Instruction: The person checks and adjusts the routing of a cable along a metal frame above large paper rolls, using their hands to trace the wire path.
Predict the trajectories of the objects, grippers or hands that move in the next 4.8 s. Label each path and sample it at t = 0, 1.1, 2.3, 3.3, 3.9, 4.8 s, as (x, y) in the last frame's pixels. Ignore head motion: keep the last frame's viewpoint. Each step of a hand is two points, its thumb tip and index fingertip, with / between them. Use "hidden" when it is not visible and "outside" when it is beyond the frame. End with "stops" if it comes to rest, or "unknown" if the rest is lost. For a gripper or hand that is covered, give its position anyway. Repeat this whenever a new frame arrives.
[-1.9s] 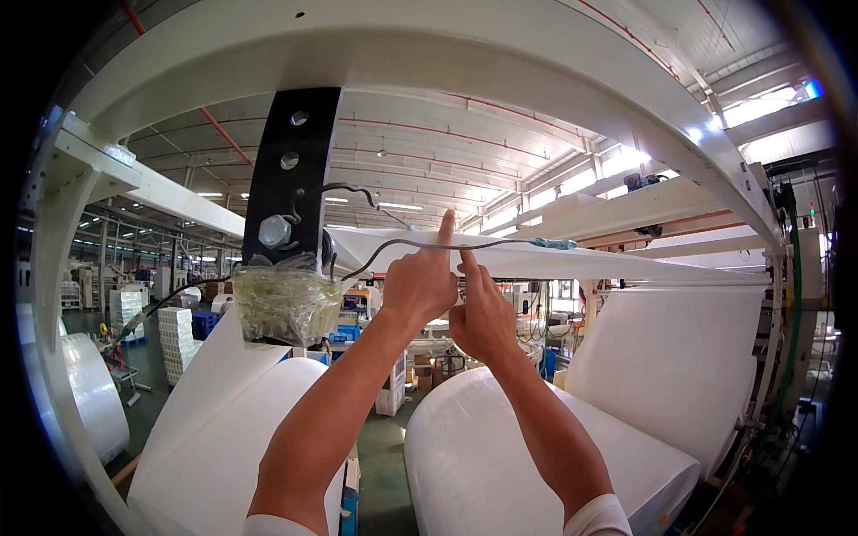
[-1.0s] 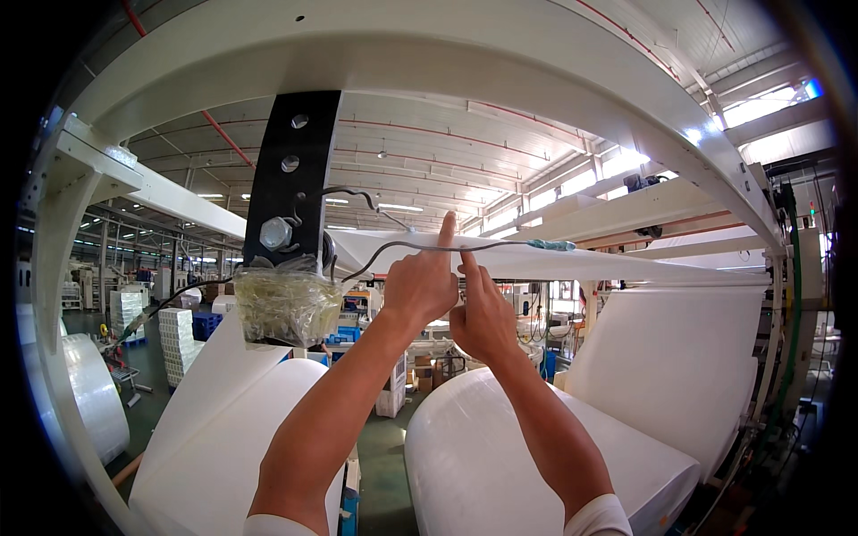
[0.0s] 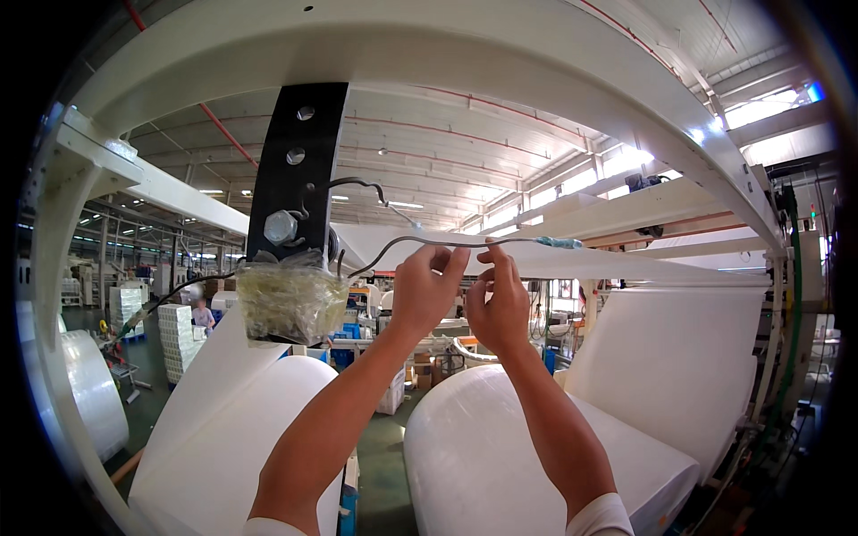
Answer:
left hand: (466, 249)/(454, 264) (458, 224)/(463, 263) (462, 221)/(459, 264) (457, 220)/(459, 266) (454, 218)/(457, 265) (450, 217)/(458, 263)

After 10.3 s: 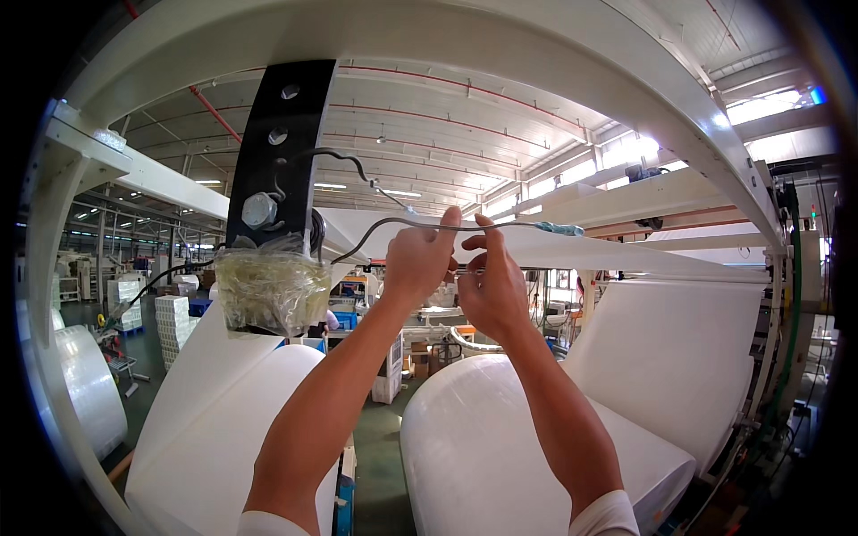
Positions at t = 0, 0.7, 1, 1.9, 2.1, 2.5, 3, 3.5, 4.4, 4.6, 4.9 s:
left hand: (458, 218)/(445, 255) (460, 278)/(452, 214) (465, 273)/(455, 210) (462, 282)/(464, 222) (469, 273)/(457, 252) (464, 204)/(463, 245) (462, 203)/(461, 248) (462, 202)/(454, 246) (458, 200)/(450, 244) stops
right hand: (468, 275)/(479, 218) (482, 282)/(496, 229) (476, 277)/(488, 223) (472, 275)/(485, 221) (479, 272)/(491, 222) (486, 270)/(493, 227) (475, 269)/(482, 225) (473, 276)/(480, 224) (472, 278)/(473, 230) stops

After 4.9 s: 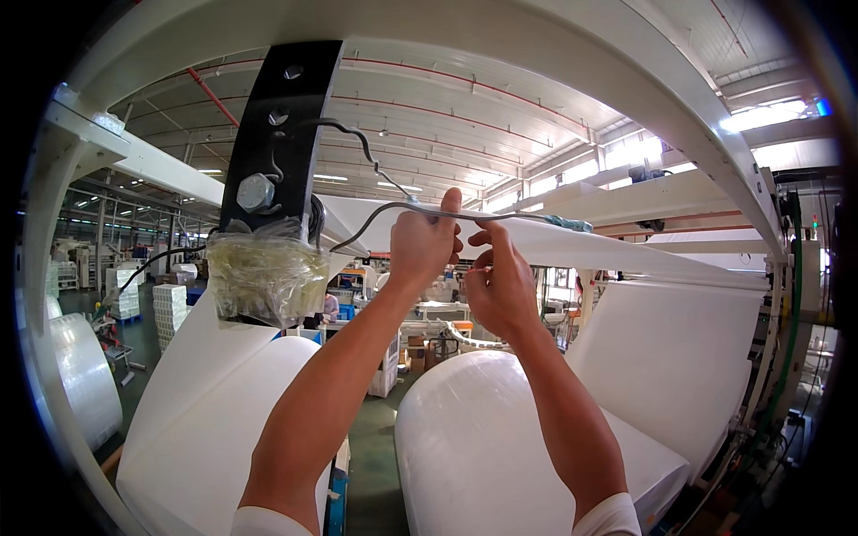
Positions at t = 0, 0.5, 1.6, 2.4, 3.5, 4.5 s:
left hand: (460, 189)/(452, 235) (458, 189)/(450, 236) (458, 189)/(455, 240) (457, 188)/(449, 235) (455, 186)/(450, 237) (454, 279)/(446, 277)
right hand: (476, 273)/(478, 225) (476, 274)/(478, 228) (482, 276)/(487, 223) (476, 275)/(478, 224) (472, 288)/(478, 220) (478, 281)/(495, 224)

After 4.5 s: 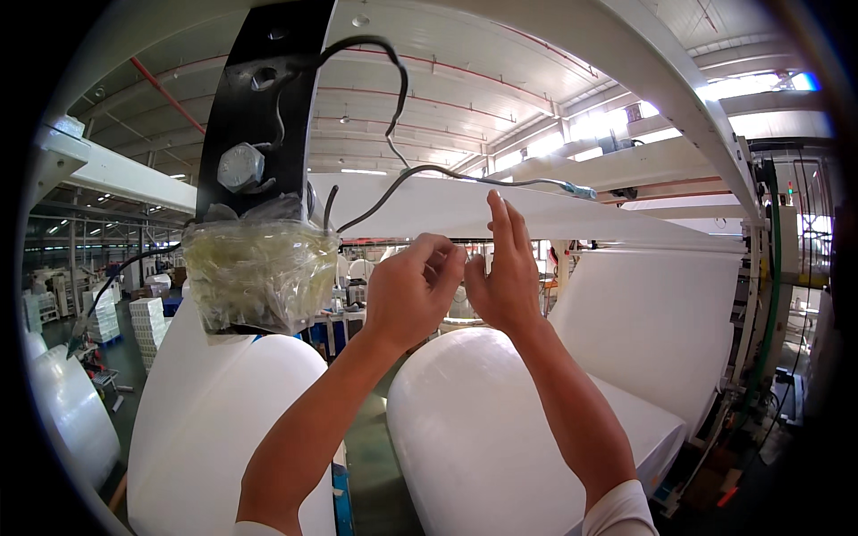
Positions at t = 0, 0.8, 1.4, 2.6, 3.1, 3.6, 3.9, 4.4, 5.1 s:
dark cable with thick teal taped end: (456, 176) (438, 183) (441, 185) (442, 188) (441, 187) (441, 188) (439, 188) (442, 188) (455, 188)
left hand: (458, 257)/(447, 255) (446, 236)/(431, 166) (455, 237)/(439, 171) (454, 235)/(437, 165) (454, 235)/(438, 167) (452, 235)/(433, 168) (450, 234)/(431, 168) (450, 234)/(436, 167) (432, 256)/(406, 198)
right hand: (480, 258)/(496, 195) (460, 240)/(484, 177) (462, 243)/(486, 177) (469, 250)/(484, 187) (470, 246)/(481, 182) (467, 245)/(473, 188) (467, 246)/(471, 187) (466, 247)/(475, 183) (454, 214)/(452, 204)

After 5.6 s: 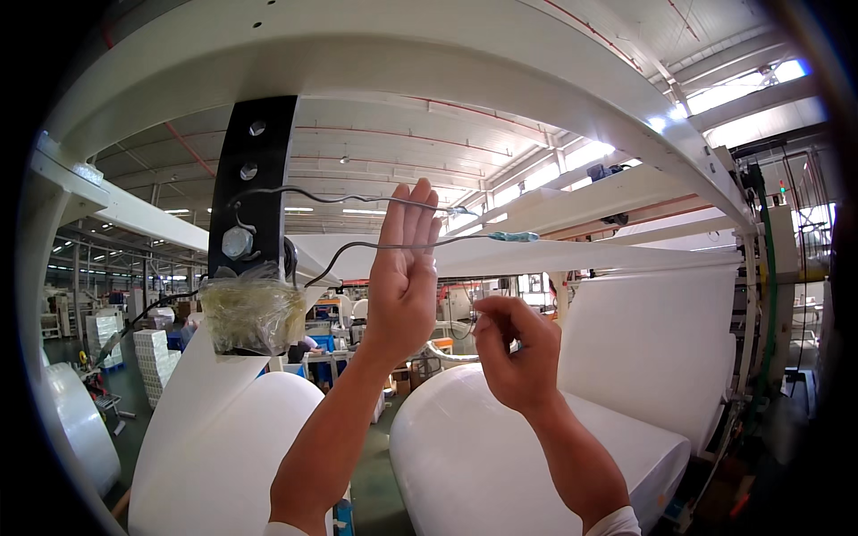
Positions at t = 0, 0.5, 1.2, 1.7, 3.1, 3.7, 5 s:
left hand: (428, 259)/(408, 181) (431, 299)/(411, 204) (412, 283)/(388, 223) (413, 282)/(396, 219) (416, 291)/(400, 223) (410, 284)/(395, 223) (423, 275)/(403, 216)
right hand: (482, 319)/(478, 309) (489, 346)/(488, 334) (433, 295)/(437, 248) (437, 297)/(442, 238) (424, 285)/(433, 230) (418, 287)/(438, 233) (449, 293)/(463, 233)

